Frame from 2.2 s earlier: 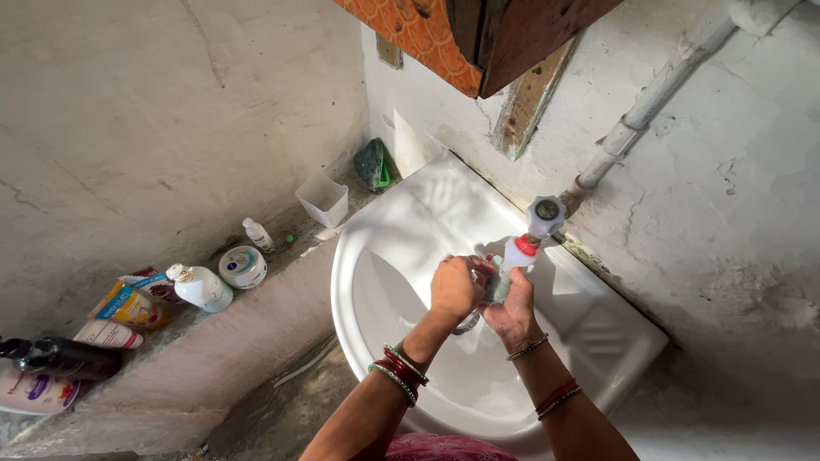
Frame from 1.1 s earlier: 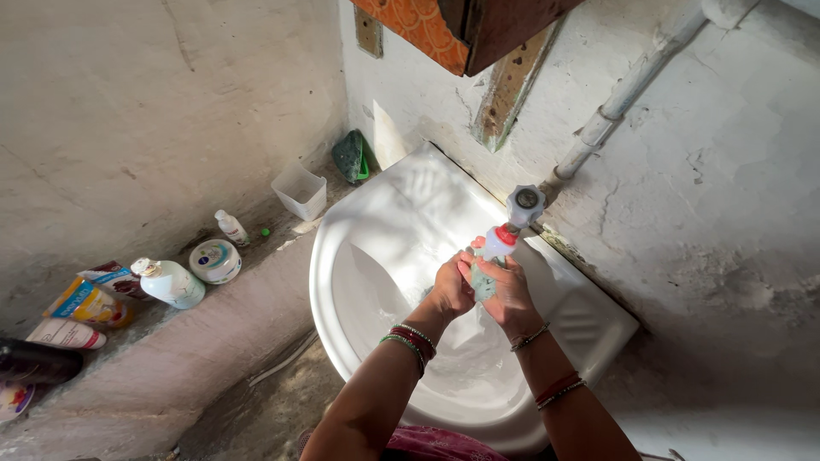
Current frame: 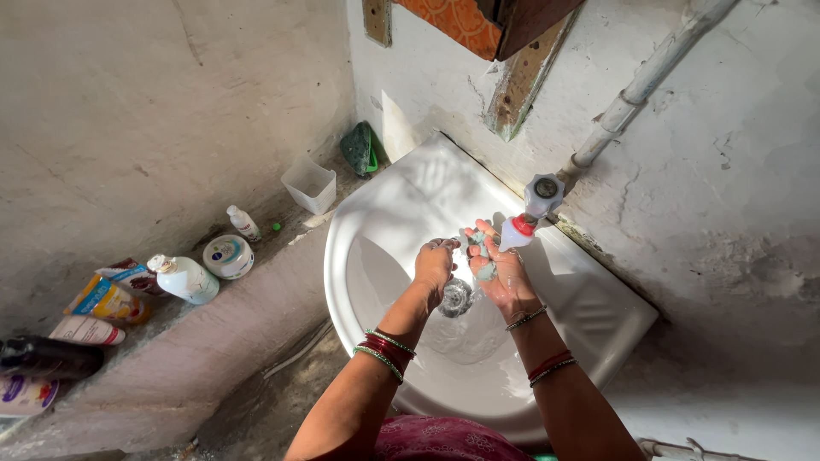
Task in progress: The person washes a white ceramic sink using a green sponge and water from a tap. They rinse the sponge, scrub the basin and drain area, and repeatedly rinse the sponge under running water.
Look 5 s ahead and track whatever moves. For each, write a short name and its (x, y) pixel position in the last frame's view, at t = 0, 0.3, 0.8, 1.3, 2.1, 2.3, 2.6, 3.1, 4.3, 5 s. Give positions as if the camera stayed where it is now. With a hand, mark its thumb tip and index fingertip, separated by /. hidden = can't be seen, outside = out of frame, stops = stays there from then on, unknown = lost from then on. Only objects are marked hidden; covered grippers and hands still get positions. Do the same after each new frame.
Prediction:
grey-green sponge: (483, 260) (476, 264) (402, 237) (336, 212) (273, 188) stops
small green cap: (275, 227) (275, 227) (275, 227) (275, 227) (283, 208) (285, 202) (289, 194) hidden hidden hidden
left hand: (452, 242)/(458, 246) (441, 233)/(448, 235) (394, 224)/(397, 228) (289, 220)/(290, 219) (322, 245)/(320, 239) (331, 251)/(330, 246) (333, 236)/(334, 231) (482, 268)/(491, 268) (543, 399)/(562, 410) (614, 460)/outside
right hand: (488, 233)/(476, 221) (482, 227)/(470, 244) (432, 209)/(432, 230) (324, 184)/(321, 190) (397, 196)/(386, 201) (444, 227)/(432, 229) (520, 261)/(506, 254) (472, 259)/(478, 273) (650, 403)/(663, 397) outside

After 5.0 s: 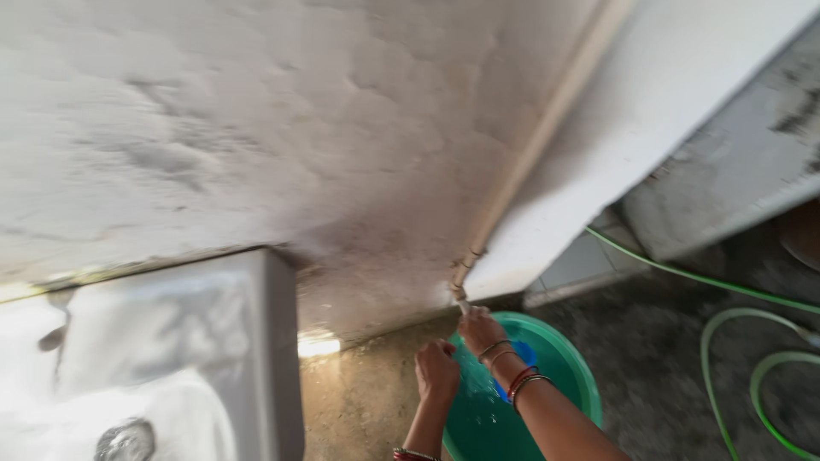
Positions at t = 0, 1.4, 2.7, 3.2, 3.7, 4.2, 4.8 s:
small white tap knob: (475, 316) (456, 353) stops
left hand: (444, 354)/(453, 348) outside/(172, 451) (136, 371)/(159, 350) (93, 375)/(115, 347) outside (35, 418)/(68, 425) (92, 401)/(117, 392)
right hand: (468, 328)/(472, 325) outside/(0, 382) (216, 352)/(195, 347) (190, 352)/(180, 338) outside/(14, 460) (121, 373)/(99, 403) (162, 366)/(140, 375)

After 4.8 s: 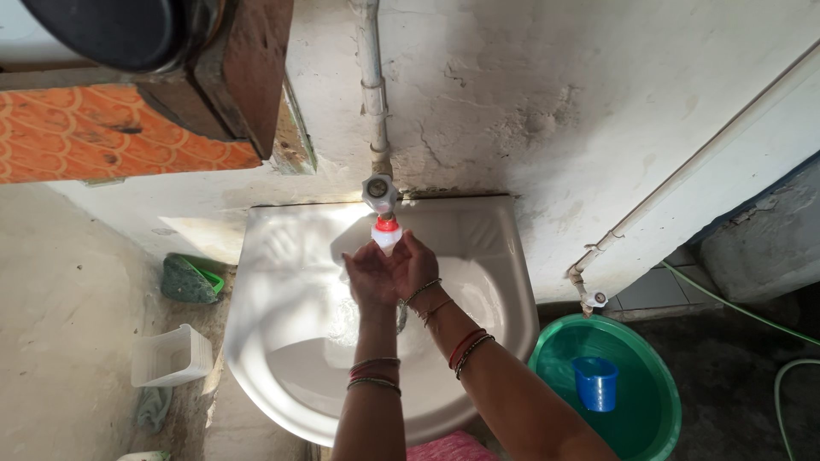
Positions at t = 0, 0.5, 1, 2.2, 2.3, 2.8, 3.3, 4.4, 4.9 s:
pale pump bottle: hidden hidden hidden outside outside outside outside (378, 267) (363, 263)
white tap knob with dark centre: (378, 188) (378, 188) (378, 188) (370, 172) (366, 172) (366, 182) stops
left hand: (344, 256)/(364, 251) (357, 254)/(369, 240) (367, 282)/(367, 278) (343, 331)/(318, 314) (317, 351)/(292, 336) outside outside (363, 239)/(368, 242) (352, 232)/(358, 244)
right hand: (406, 234)/(393, 236) (404, 232)/(397, 227) (368, 246)/(359, 240) (354, 195)/(369, 160) (354, 192)/(368, 161) (381, 240)/(373, 241) (416, 258)/(404, 255) (396, 296)/(395, 242) (377, 295)/(388, 258)

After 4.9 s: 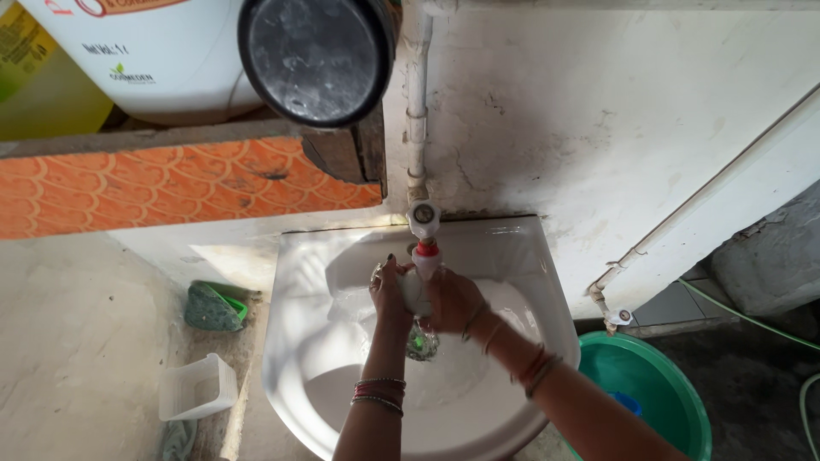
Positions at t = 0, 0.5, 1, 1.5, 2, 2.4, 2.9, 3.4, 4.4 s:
pale pump bottle: (413, 292) (437, 302) (470, 312) (448, 316) (450, 311) (433, 298) (400, 290) (457, 294) (490, 278)
left hand: (394, 259)/(399, 271) (395, 266)/(402, 272) (443, 274)/(444, 267) (416, 280)/(433, 278) (413, 270)/(427, 271) (394, 259)/(400, 261) (338, 280)/(357, 278) (419, 274)/(420, 259) (488, 307)/(460, 261)
right hand: (422, 324)/(430, 284) (453, 299)/(442, 302) (480, 354)/(476, 308) (464, 355)/(455, 310) (460, 350)/(455, 303) (451, 274)/(436, 277) (437, 261)/(430, 266) (493, 275)/(483, 273) (475, 308)/(496, 253)

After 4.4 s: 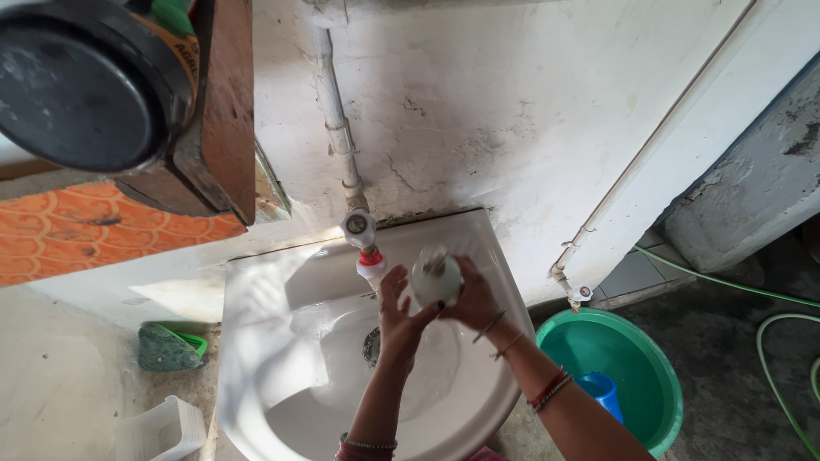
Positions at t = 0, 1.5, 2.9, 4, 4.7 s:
pale pump bottle: (436, 280) (461, 223) stops
red and white face wash tube: hidden outside outside (350, 306) (384, 294)
left hand: (437, 308)/(406, 267) (281, 394)/(275, 385) outside (321, 292)/(324, 283) (359, 293)/(353, 286)
right hand: (428, 311)/(443, 255) (302, 382)/(283, 383) outside (374, 285)/(368, 291) (416, 286)/(412, 284)

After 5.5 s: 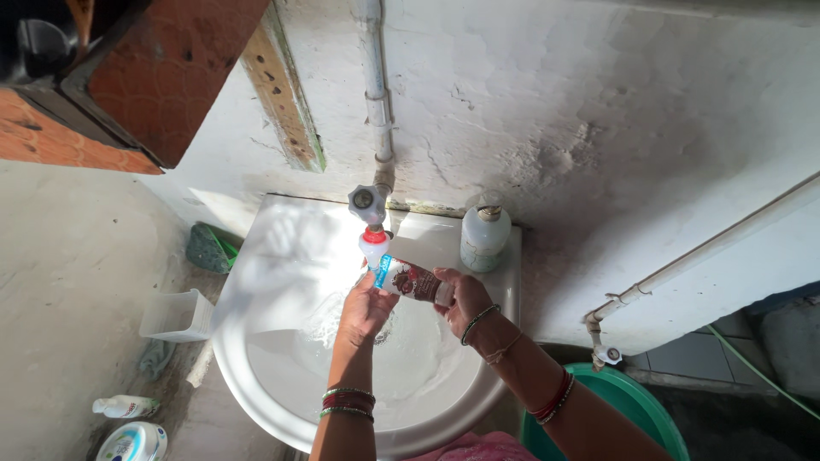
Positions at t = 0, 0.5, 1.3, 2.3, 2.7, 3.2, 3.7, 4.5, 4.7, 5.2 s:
red and white face wash tube: (410, 280) (349, 276) (368, 277) (445, 228) (442, 226) (442, 224) (438, 212) stops
yellow face wash tube: outside outside outside outside outside outside outside outside outside (293, 326)
left hand: (372, 269)/(378, 262) (322, 270)/(322, 259) (347, 269)/(345, 258) (435, 209)/(442, 202) (433, 201)/(439, 197) (417, 230)/(429, 206) (173, 439)/(176, 423) outside outside (275, 317)/(269, 310)
right hand: (441, 271)/(438, 270) (392, 273)/(381, 274) (404, 279)/(388, 284) (469, 283)/(435, 296) (467, 285)/(438, 296) (437, 285)/(417, 296) (229, 372)/(222, 383) outside outside (361, 292)/(347, 296)

